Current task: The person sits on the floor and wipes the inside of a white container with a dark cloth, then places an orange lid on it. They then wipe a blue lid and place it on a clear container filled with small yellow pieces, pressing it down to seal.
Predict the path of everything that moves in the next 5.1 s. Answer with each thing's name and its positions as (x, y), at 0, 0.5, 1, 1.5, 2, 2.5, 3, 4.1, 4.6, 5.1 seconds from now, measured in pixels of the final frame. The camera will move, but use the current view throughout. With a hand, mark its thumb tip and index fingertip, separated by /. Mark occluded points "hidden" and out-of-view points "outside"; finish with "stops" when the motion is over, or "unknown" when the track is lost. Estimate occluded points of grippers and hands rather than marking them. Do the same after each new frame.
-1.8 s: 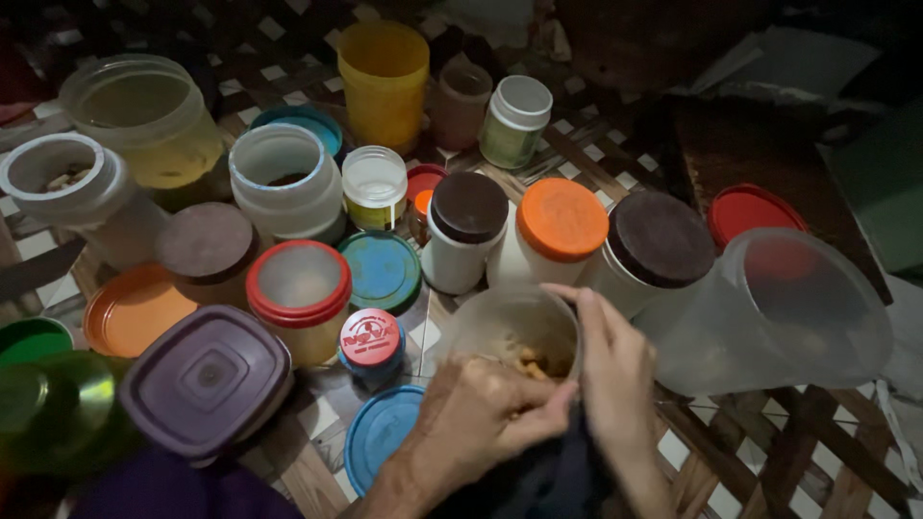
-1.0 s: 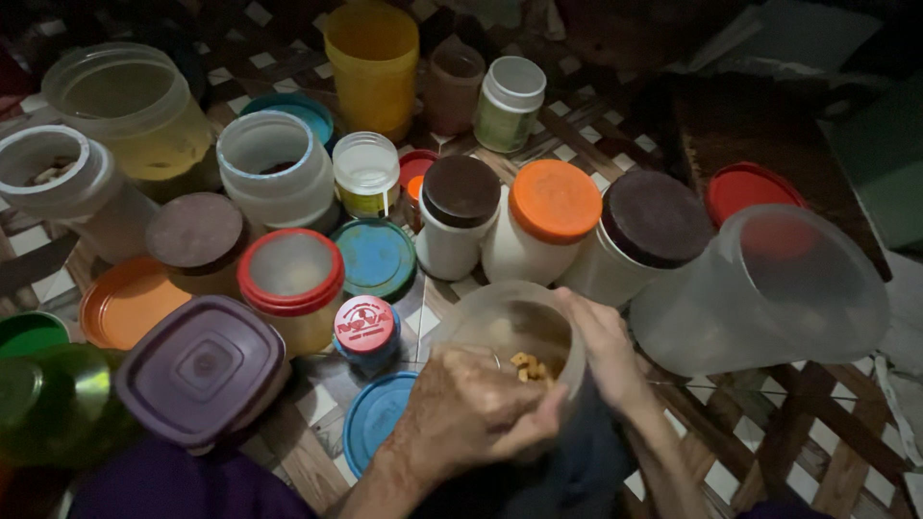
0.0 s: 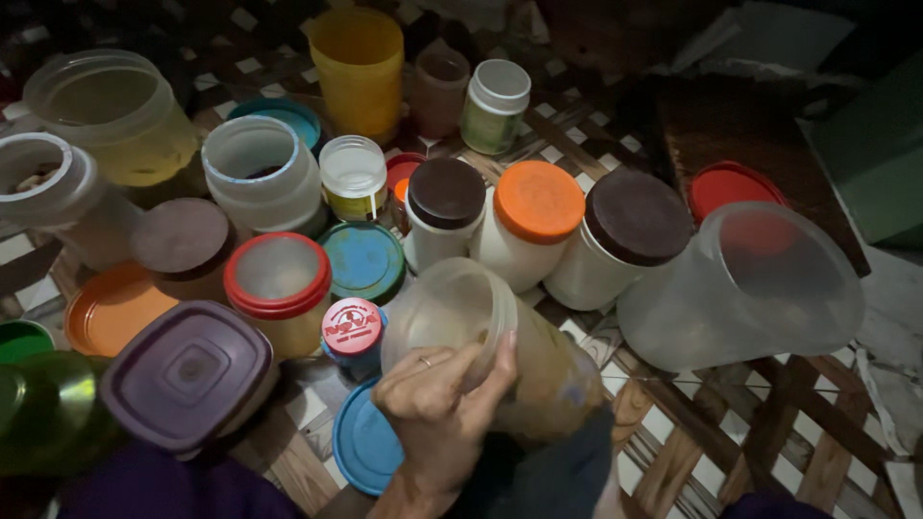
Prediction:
clear container with yellow pieces: (498, 353) (490, 331) (510, 331) (488, 347) (488, 347) (454, 359) (465, 366) (484, 366) (493, 392) (492, 390)
round blue lid: (375, 435) (375, 435) (375, 435) (361, 473) (467, 345) (476, 328) (471, 330) (491, 337) (495, 374) (498, 361)
dark cloth: (560, 473) (548, 451) (461, 488) stops
left hand: (509, 346)/(484, 370) (558, 386)/(509, 401) (538, 418)/(508, 372) (449, 327)/(437, 313) (386, 321)/(393, 234) (501, 428)/(452, 252) (509, 407)/(453, 260) (519, 411)/(484, 275) (476, 446)/(504, 291) (488, 441)/(490, 293)
right hand: (557, 413)/(544, 389) (612, 394)/(617, 380) (426, 515)/(416, 471) (359, 493)/(379, 409) (468, 451)/(468, 256) (485, 419)/(456, 261) (514, 419)/(438, 298) (547, 429)/(467, 257) (545, 468)/(448, 420) (533, 445)/(452, 395)

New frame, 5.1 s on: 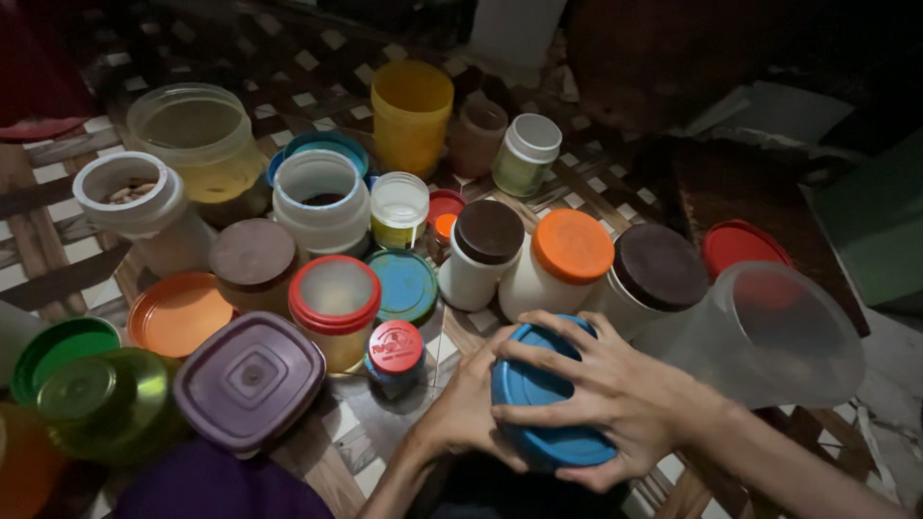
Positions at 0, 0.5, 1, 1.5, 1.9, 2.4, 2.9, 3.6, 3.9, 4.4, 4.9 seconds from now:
clear container with yellow pieces: (534, 418) (533, 415) (528, 424) (522, 452) outside (552, 509) (558, 504) outside (544, 510) (561, 514) (558, 511)
round blue lid: (557, 392) (552, 392) (549, 397) (547, 433) (564, 438) (567, 417) (571, 423) (575, 420) (557, 407) (575, 418) (571, 410)
dark cloth: (526, 493) (526, 493) (526, 493) (526, 493) outside outside (607, 437) (615, 500) (612, 446) (617, 427) (610, 414)
left hand: (526, 466)/(529, 328) (526, 471)/(523, 332) (514, 465)/(520, 344) (505, 494)/(519, 392) (575, 501)/(528, 344) (570, 491)/(555, 351) (579, 484)/(518, 324) (588, 488)/(536, 335) (569, 473)/(535, 337) (594, 482)/(552, 335) (586, 469)/(546, 334)
right hand: (570, 473)/(502, 420) (562, 474)/(500, 409) (547, 484)/(488, 411) (537, 510)/(490, 425) (582, 444)/(622, 425) (642, 493)/(621, 417) (605, 429)/(581, 385) (630, 450)/(578, 422) (559, 441)/(563, 376) (581, 415)/(569, 376) (583, 406)/(573, 368)

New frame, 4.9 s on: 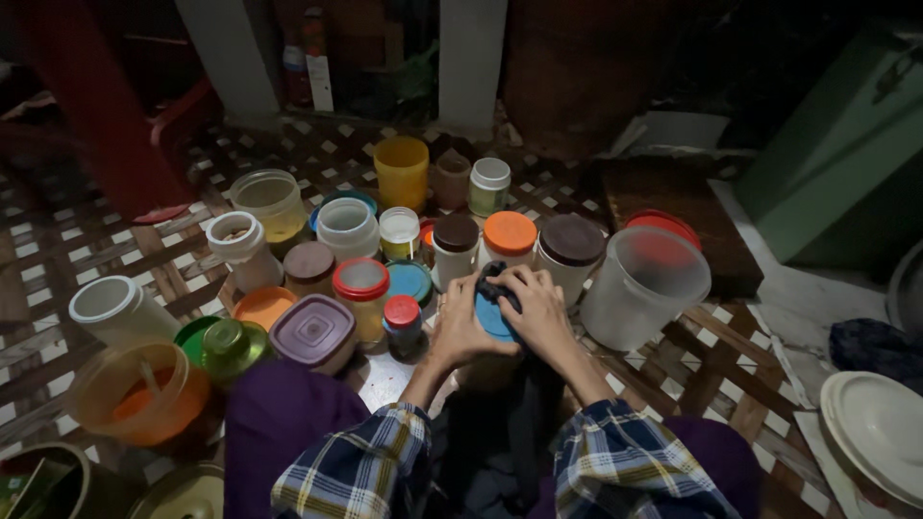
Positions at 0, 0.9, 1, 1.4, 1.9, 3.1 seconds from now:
clear container with yellow pieces: (490, 363) (491, 343) (489, 345) (488, 347) (483, 357) (468, 361)
round blue lid: (499, 311) (498, 300) (496, 302) (499, 304) (498, 309) (473, 339)
dark cloth: (500, 287) (501, 292) (499, 289) (509, 309) (519, 331) (507, 343)
left hand: (513, 347)/(478, 268) (510, 339)/(476, 264) (511, 339)/(475, 264) (514, 347)/(475, 267) (505, 355)/(478, 271) (490, 379)/(454, 298)
right hand: (500, 301)/(492, 279) (492, 299)/(496, 275) (492, 284)/(492, 261) (502, 310)/(488, 290) (499, 329)/(482, 305) (498, 312)/(485, 308)

